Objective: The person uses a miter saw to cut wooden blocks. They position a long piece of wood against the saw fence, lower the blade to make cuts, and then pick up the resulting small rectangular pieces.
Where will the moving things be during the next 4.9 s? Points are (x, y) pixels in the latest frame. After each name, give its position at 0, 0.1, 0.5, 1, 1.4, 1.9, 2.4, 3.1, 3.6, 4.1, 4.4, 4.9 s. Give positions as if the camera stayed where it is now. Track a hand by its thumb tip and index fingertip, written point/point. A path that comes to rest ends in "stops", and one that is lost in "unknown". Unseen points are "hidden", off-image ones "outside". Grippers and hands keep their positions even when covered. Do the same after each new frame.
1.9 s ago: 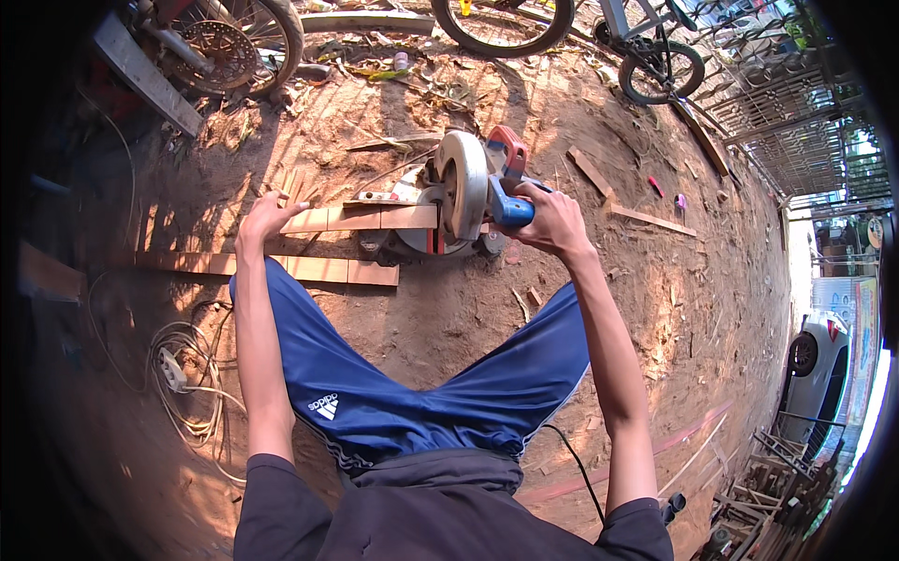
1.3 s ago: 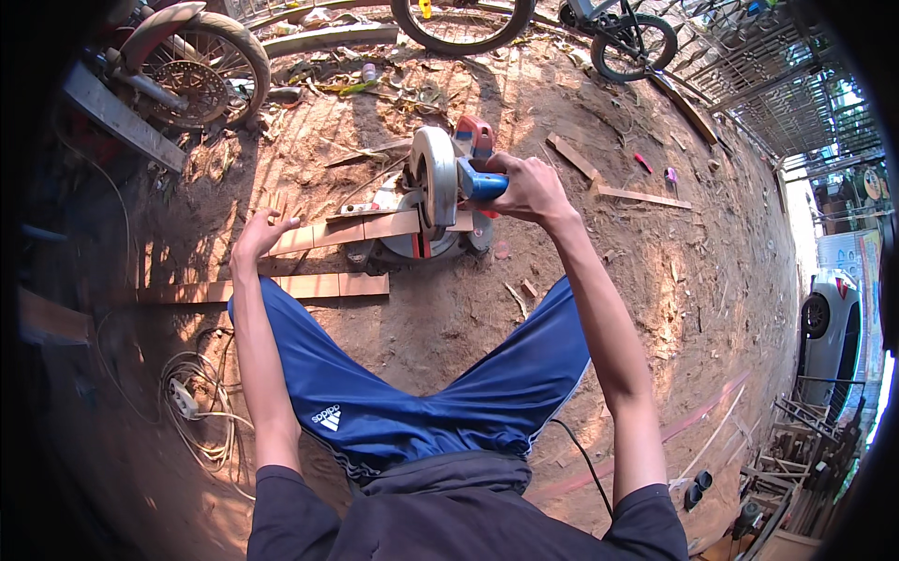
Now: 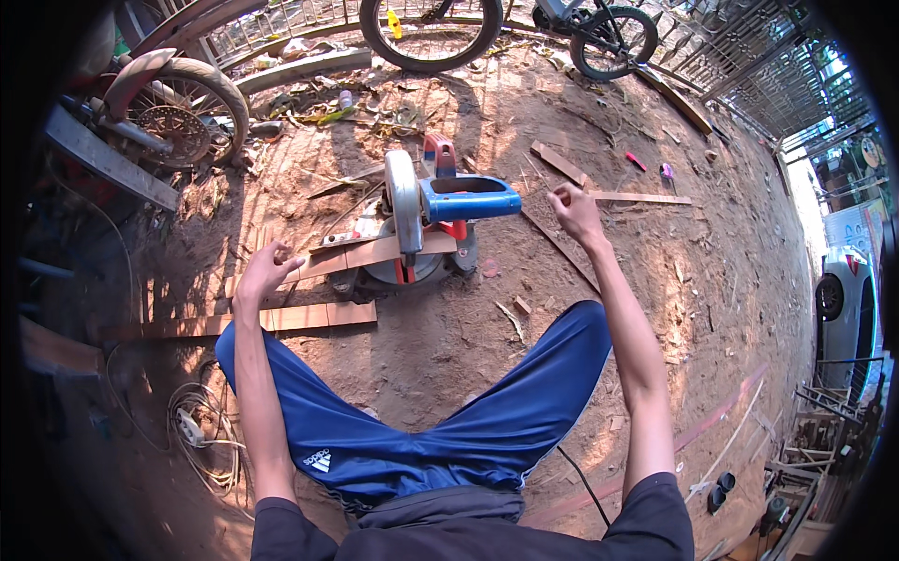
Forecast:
long marked wooden plank: (320, 264) (319, 262) (321, 264) (317, 263) (318, 263) (318, 264) (318, 264) (318, 264) (315, 265) (303, 269) (305, 266) (298, 272)
small rectangular wooden block: (438, 243) (438, 243) (438, 243) (438, 243) (438, 243) (438, 243) (438, 243) (438, 243) (438, 243) (442, 248) (445, 250) (486, 322)
left hand: (302, 260)/(283, 250) (301, 261)/(282, 251) (305, 262)/(287, 247) (331, 272)/(313, 253) (331, 270)/(314, 252) (332, 270)/(314, 251) (333, 269)/(314, 252) (332, 270)/(313, 251) (325, 276)/(306, 256) (315, 285)/(293, 266) (311, 285)/(289, 267) (323, 286)/(302, 272)
right hand: (553, 193)/(556, 190) (555, 225)/(559, 220) (543, 252)/(546, 248) (516, 252)/(520, 247) (517, 251)/(521, 246) (517, 251)/(521, 247) (518, 250)/(521, 246) (517, 249)/(520, 245) (482, 250)/(473, 236) (458, 257)/(444, 232) (463, 259)/(445, 232) (516, 322)/(523, 302)

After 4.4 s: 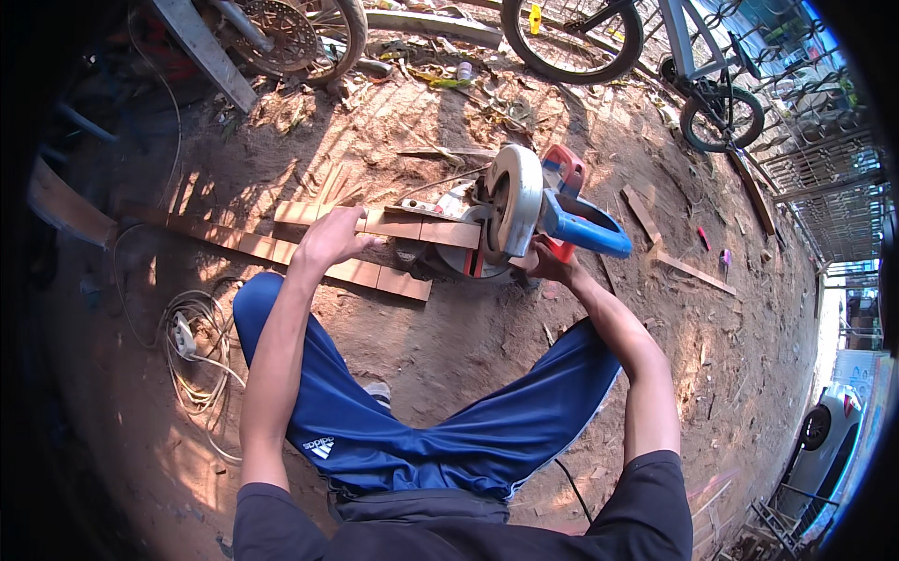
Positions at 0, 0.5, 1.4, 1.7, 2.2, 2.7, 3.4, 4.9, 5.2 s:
long marked wooden plank: (377, 222) (369, 226) (357, 224) (357, 224) (357, 224) (367, 223) (367, 242) stops
small rectangular wooden block: (523, 259) (541, 343) (274, 191) (260, 189) (259, 189) (266, 185) stops
bunch of thin wood scraps: (334, 187) (334, 187) (334, 187) (334, 187) (334, 187) (334, 187) (353, 215) (328, 186) (330, 187)
left hand: (378, 244)/(359, 216) (393, 250)/(373, 227) (283, 188)/(278, 175) (264, 185)/(257, 180) (261, 177)/(253, 173) (309, 240)/(314, 213) (351, 224)/(348, 214) (338, 182)/(334, 191) (318, 189)/(314, 183)
right hand: (527, 272)/(519, 240) (556, 351)/(568, 333) (281, 235)/(317, 211) (383, 316)/(403, 295) (423, 376)/(436, 359) (432, 374)/(444, 359) (436, 367)/(448, 353) unknown

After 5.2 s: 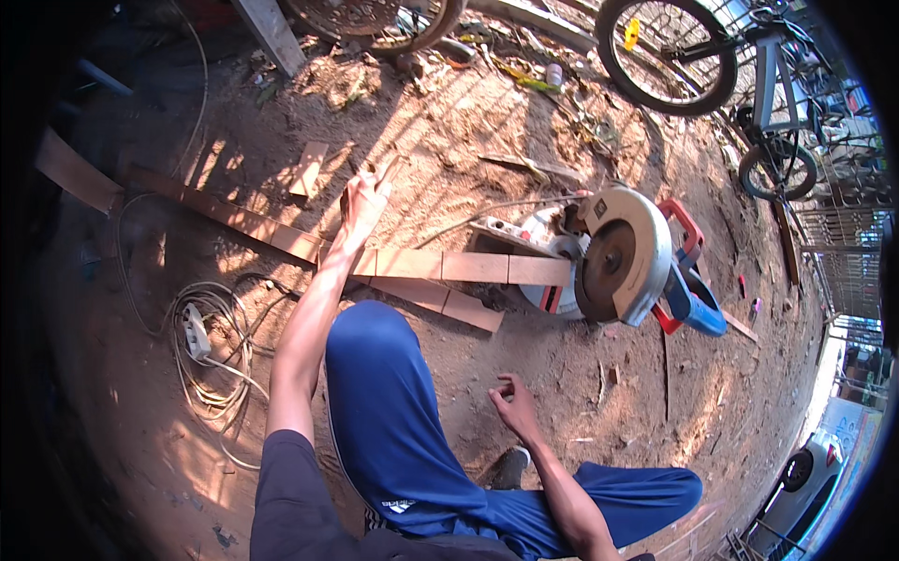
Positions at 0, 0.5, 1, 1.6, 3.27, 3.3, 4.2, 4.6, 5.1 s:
long marked wooden plank: (442, 265) (442, 265) (425, 264) (428, 263) (466, 267) (466, 265) (501, 261) (486, 251) (487, 250)
bunch of thin wood scraps: (372, 174) (291, 175) (277, 177) (302, 160) stops
left hand: (367, 180)/(362, 172) (302, 172)/(298, 167) (282, 175)/(278, 168) (274, 199)/(275, 178) (431, 274)/(438, 241) (433, 272)/(441, 240) (449, 254)/(437, 212) (439, 255)/(413, 223) (456, 258)/(430, 224)
right hand: (481, 390)/(490, 374) (372, 238)/(372, 217) (358, 257)/(357, 228) (392, 280)/(387, 261) (553, 392)/(563, 368) (552, 394)/(563, 370) (574, 392)/(593, 362) (648, 329)/(689, 284) (647, 323)/(667, 298)

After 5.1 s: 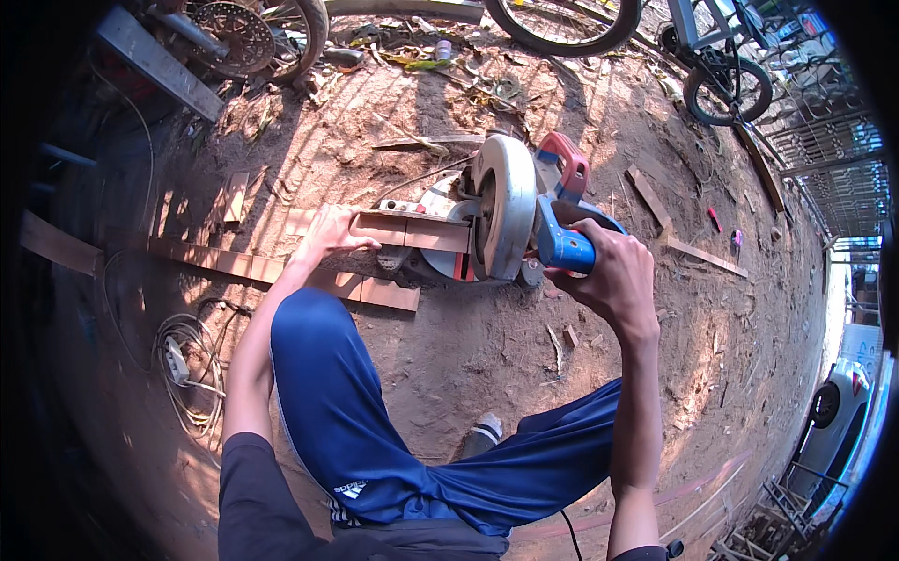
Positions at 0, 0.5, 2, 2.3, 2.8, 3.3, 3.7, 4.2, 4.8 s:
miter saw with blue handle: (508, 213) (513, 223) (503, 233) (502, 235) (500, 232) (501, 232) (502, 231) (503, 233) (495, 232)
left hand: (379, 246)/(355, 220) (383, 250)/(353, 227) (393, 241)/(363, 213) (394, 243)/(370, 209) (380, 236)/(367, 207) (383, 239)/(365, 207) (377, 225)/(361, 202) (360, 205)/(360, 207) (361, 205)/(363, 206)
right hand: (558, 270)/(578, 237) (566, 284)/(571, 260) (544, 310)/(544, 294) (544, 310)/(543, 292) (544, 310)/(542, 292) (542, 310)/(541, 291) (542, 307)/(543, 289) (539, 303)/(537, 286) (537, 301)/(536, 287)

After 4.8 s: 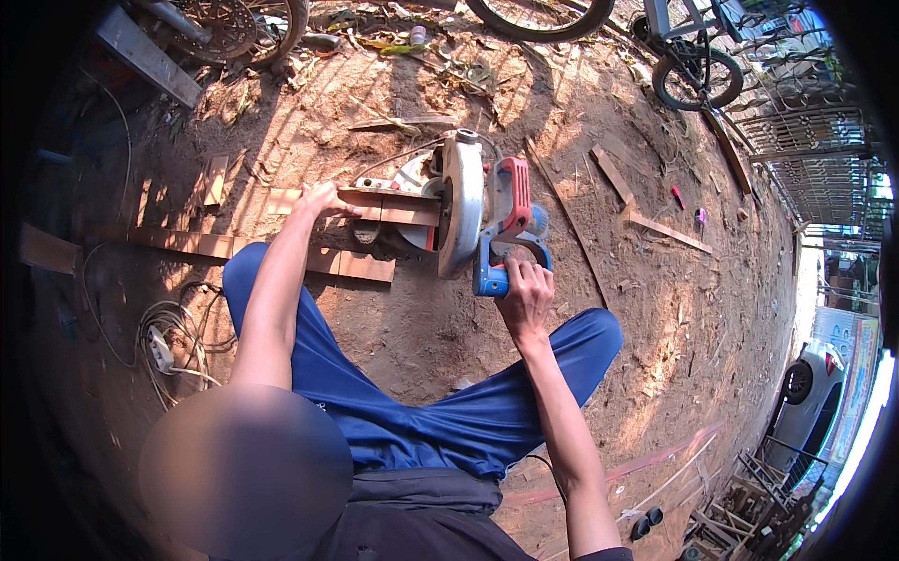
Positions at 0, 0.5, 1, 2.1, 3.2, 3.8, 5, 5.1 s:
miter saw with blue handle: (469, 209) (475, 208) (504, 218) (476, 212) stops
long marked wooden plank: (377, 208) (383, 206) (411, 212) (382, 209) (381, 209) (383, 211) (367, 215) (365, 209)
left hand: (339, 185)/(341, 186) (364, 209)/(346, 187) (390, 212)/(378, 197) (318, 187)/(332, 197) (364, 217)/(338, 186) (368, 220)/(334, 180) (363, 219)/(323, 174) (365, 216)/(325, 170)
right hand: (508, 272)/(507, 259) (513, 276)/(512, 260) (540, 281)/(539, 269) (506, 283)/(511, 272) (508, 284)/(509, 274) (510, 285)/(512, 277) (497, 286)/(499, 278) (498, 287)/(500, 280)

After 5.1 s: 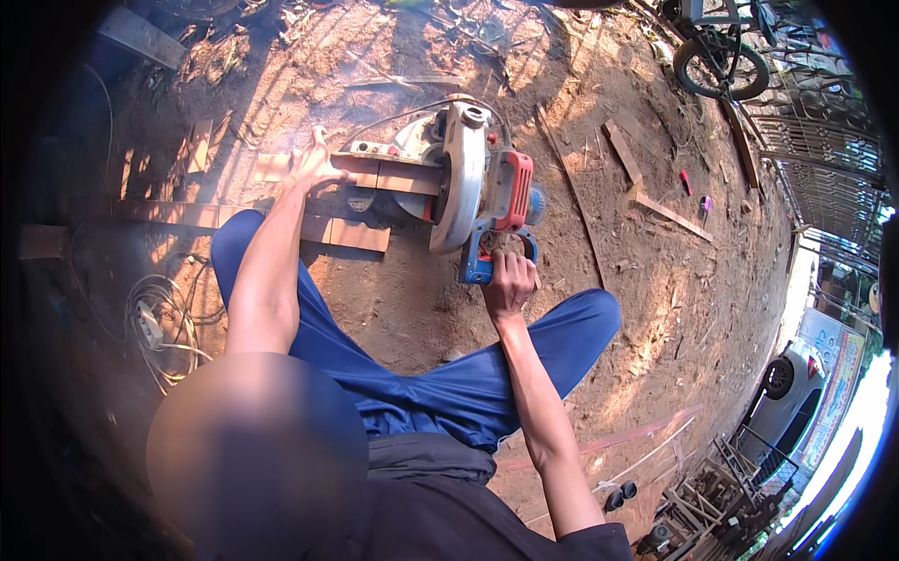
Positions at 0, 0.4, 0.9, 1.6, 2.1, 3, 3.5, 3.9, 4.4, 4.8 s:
miter saw with blue handle: (469, 182) (479, 180) (489, 172) (490, 165) (474, 162) (490, 169) (492, 173) (495, 173) (485, 164) (487, 164)
long marked wooden plank: (354, 171) (360, 162) (362, 162) (348, 173) (327, 165) (347, 163) (368, 169) (396, 175) (385, 168) (386, 170)
left hand: (354, 180)/(312, 131) (364, 176)/(321, 124) (367, 170)/(324, 115) (331, 151)/(291, 113) (262, 181)/(256, 141) (259, 174)/(266, 145) (305, 182)/(314, 153) (349, 185)/(344, 142) (330, 180)/(326, 141) (331, 180)/(331, 142)
right hand: (493, 260)/(495, 252) (521, 252)/(520, 233) (526, 232)/(551, 184) (518, 219)/(549, 173) (500, 215)/(537, 162) (508, 217)/(551, 170) (510, 213)/(551, 172) (515, 218)/(551, 176) (508, 216)/(547, 171) (514, 216)/(552, 180)

